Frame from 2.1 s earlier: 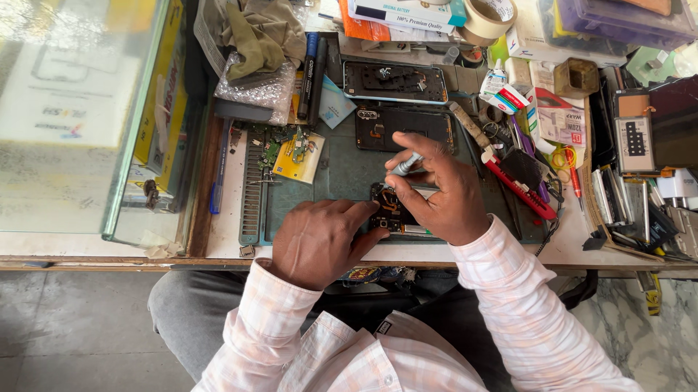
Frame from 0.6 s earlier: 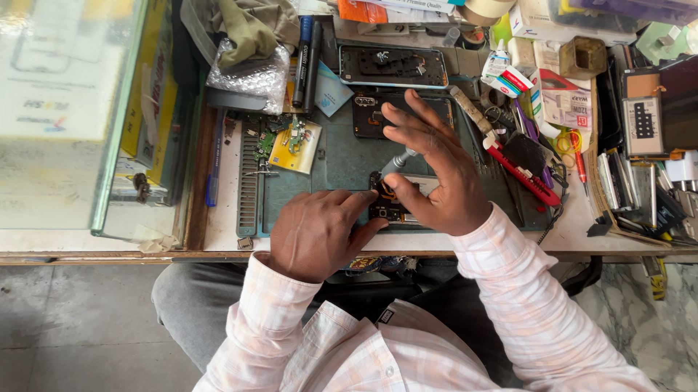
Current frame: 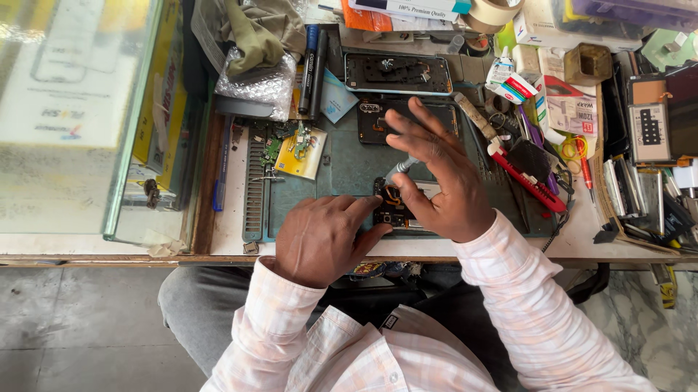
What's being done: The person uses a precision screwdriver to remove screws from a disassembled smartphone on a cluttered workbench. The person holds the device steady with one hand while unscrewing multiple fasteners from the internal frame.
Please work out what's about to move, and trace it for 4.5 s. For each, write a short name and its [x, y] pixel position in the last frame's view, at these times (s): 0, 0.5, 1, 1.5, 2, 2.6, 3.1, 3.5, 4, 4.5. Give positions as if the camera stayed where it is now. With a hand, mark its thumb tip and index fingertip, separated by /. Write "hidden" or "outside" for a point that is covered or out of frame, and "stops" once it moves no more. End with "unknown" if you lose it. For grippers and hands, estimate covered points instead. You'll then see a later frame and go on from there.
grey precision screwdriver: [401, 168] [400, 167] [400, 167] [408, 164] [469, 103] [473, 93] [433, 167] [428, 195] [435, 198] [430, 193]
left hand: [387, 229]/[374, 203] [387, 228]/[374, 201] [387, 228]/[374, 201] [386, 228]/[372, 203] [383, 227]/[371, 200] [383, 230]/[371, 201] [384, 234]/[368, 190] stops
right hand: [411, 174]/[390, 137] [416, 177]/[389, 134] [423, 179]/[387, 136] [405, 179]/[413, 119] [451, 116]/[465, 87] [453, 96]/[464, 91] [428, 176]/[422, 166] [403, 221]/[412, 185] [411, 210]/[421, 194] [408, 202]/[428, 201]

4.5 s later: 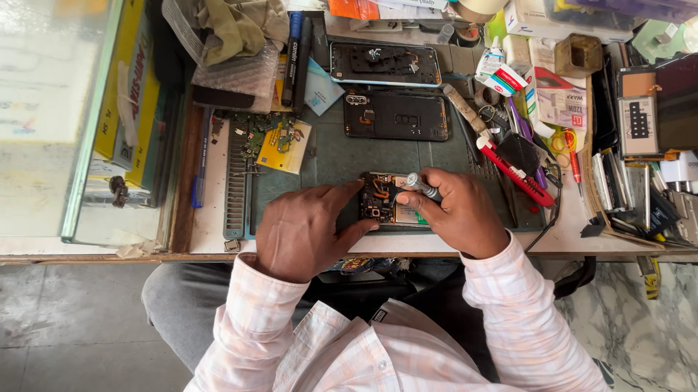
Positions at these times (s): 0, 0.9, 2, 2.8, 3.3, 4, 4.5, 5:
grey precision screwdriver: [421, 187] [419, 174] [424, 156] [427, 155] [414, 161] stops
left hand: [374, 227]/[357, 183] [373, 224]/[358, 190] stops
right hand: [399, 197]/[420, 195] [405, 184]/[407, 174] [409, 169]/[410, 155] [408, 170]/[412, 155] [409, 168]/[409, 123] [426, 163]/[411, 123] stops

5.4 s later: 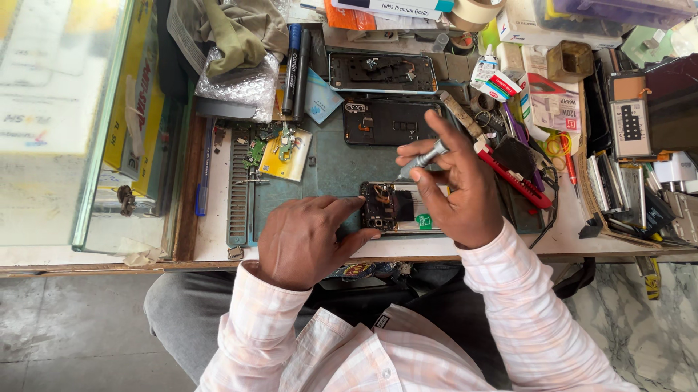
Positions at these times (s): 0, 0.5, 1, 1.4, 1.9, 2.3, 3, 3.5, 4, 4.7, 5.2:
grey precision screwdriver: [421, 160] [419, 159] [417, 156] [403, 184] [398, 185] [402, 183] [432, 130] [446, 113] [425, 174] stops
small orange flex cable: [382, 196] [382, 196] [382, 196] [382, 196] [380, 200] [381, 200] [400, 139] [392, 114] stops
right hand: [415, 173]/[434, 112] [409, 174]/[420, 120] [412, 170]/[408, 138] [386, 193]/[393, 180] [386, 194]/[391, 178] [387, 193]/[394, 177] [414, 139]/[423, 128] [418, 123]/[430, 120] [403, 181]/[400, 168] [405, 181]/[403, 175] [402, 183]/[395, 187]

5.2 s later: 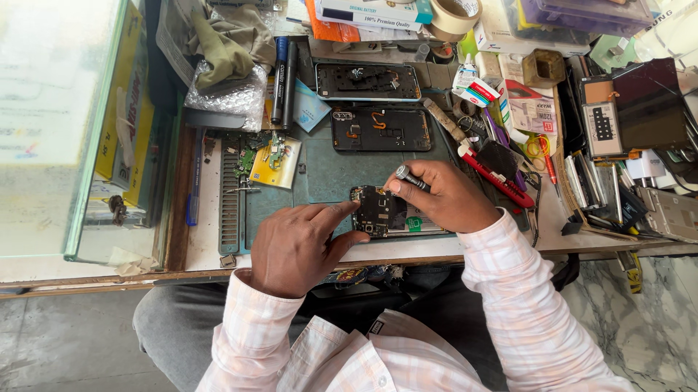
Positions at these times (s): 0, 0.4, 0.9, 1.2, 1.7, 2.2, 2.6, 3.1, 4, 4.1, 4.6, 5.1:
grey precision screwdriver: [412, 179] [410, 180] [422, 160] [431, 132] [462, 196] [450, 219] [490, 218] [487, 216] [478, 212] [479, 213] [518, 208] [513, 210]
black motherboard cover plate: [374, 210] [373, 211] [373, 209] [372, 205] [357, 176] [356, 128] stops
left hand: [365, 238]/[353, 204] [366, 241]/[351, 207] [366, 240]/[349, 207] [364, 233]/[346, 202] [358, 201]/[334, 172] [356, 147]/[332, 116] [347, 210]/[335, 189] [345, 218]/[332, 205] [343, 221]/[330, 208] [344, 219]/[333, 206] [347, 211]/[335, 198] [348, 212]/[336, 199]
right hand: [390, 188]/[384, 192] [384, 194]/[388, 197] [399, 167]/[403, 166] [414, 136]/[413, 129] [437, 196]/[434, 184] [429, 210]/[429, 203] [475, 209]/[451, 210] [532, 214]/[479, 207] [453, 205]/[449, 192] [454, 206]/[449, 194] [499, 194]/[494, 177] [503, 197]/[493, 179]

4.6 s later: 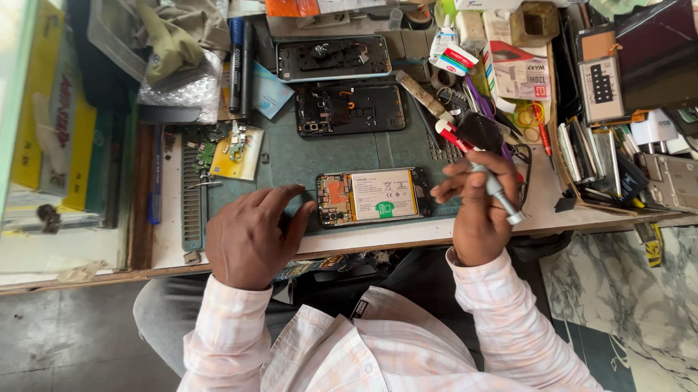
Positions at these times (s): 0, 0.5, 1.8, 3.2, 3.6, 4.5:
grey precision screwdriver: [495, 191] [490, 194] [476, 187] [436, 191] [435, 200] [435, 197]
left hand: [310, 204]/[297, 191] [312, 205]/[299, 192] [335, 229]/[322, 172] [320, 230]/[293, 158] stops
right hand: [474, 176]/[470, 158] [478, 180]/[470, 160] [456, 184]/[459, 165] [417, 200]/[452, 166] [429, 208]/[456, 180] [433, 202]/[449, 171]

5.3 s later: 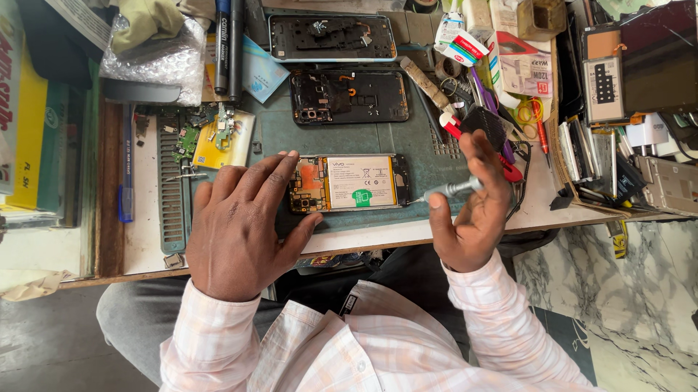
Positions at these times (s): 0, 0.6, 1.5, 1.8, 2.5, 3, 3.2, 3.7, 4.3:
grey precision screwdriver: [449, 191] [447, 191] [447, 191] [447, 192] [448, 187] [462, 164] [458, 112] [420, 66] [453, 151]
right hand: [444, 194]/[472, 157] [448, 192]/[474, 156] [449, 192]/[477, 152] [457, 194]/[476, 152] [437, 197]/[474, 150] [445, 176]/[499, 114] [437, 128]/[466, 78] [401, 68]/[412, 61] [430, 161]/[460, 104]

